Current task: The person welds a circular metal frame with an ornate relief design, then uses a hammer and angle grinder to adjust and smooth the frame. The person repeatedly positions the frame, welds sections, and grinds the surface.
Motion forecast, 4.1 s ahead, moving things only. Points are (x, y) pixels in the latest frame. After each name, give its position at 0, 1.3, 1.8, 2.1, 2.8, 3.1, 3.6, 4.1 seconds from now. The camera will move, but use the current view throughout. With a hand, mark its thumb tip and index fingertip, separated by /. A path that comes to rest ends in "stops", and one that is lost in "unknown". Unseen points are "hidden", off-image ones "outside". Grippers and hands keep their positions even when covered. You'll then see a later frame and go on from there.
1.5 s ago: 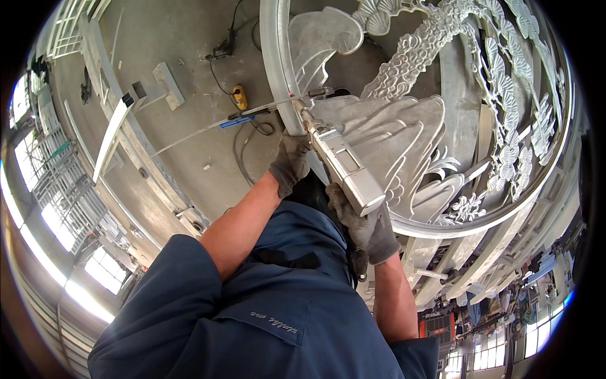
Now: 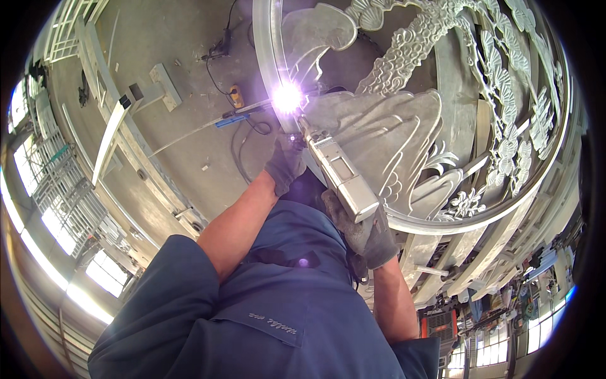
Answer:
silver handheld laser welding gun: (339, 175) (344, 160) (339, 164) (340, 165) (339, 172) (341, 175) (350, 173) (363, 186)
left hand: (300, 126)/(310, 125) (316, 150)/(317, 140) (313, 142)/(315, 135) (313, 143)/(313, 140) (312, 142)/(316, 132) (310, 139)/(315, 132) (314, 145)/(316, 137) (312, 153)/(322, 147)
right hand: (331, 199)/(331, 194) (333, 182)/(332, 182) (331, 187)/(332, 176) (326, 190)/(333, 181) (327, 201)/(334, 189) (327, 200)/(335, 189) (341, 196)/(338, 191) (347, 219)/(351, 201)

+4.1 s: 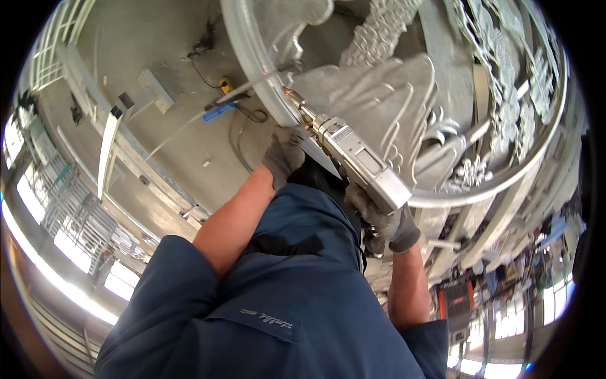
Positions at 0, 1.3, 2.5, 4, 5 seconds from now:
silver handheld laser welding gun: (360, 163) (460, 259) (473, 247) (457, 250) (464, 272)
dark-headed hammer with pale handle: (449, 245) (449, 245) (449, 245) (449, 245) (440, 229)
left hand: (306, 135)/(315, 128) (367, 166)/(365, 154) (373, 183)/(376, 169) (371, 186)/(373, 169) (368, 162)/(372, 158)
right hand: (347, 199)/(349, 180) (455, 254)/(451, 244) (467, 241)/(464, 229) (462, 251)/(464, 250) (424, 236)/(426, 226)

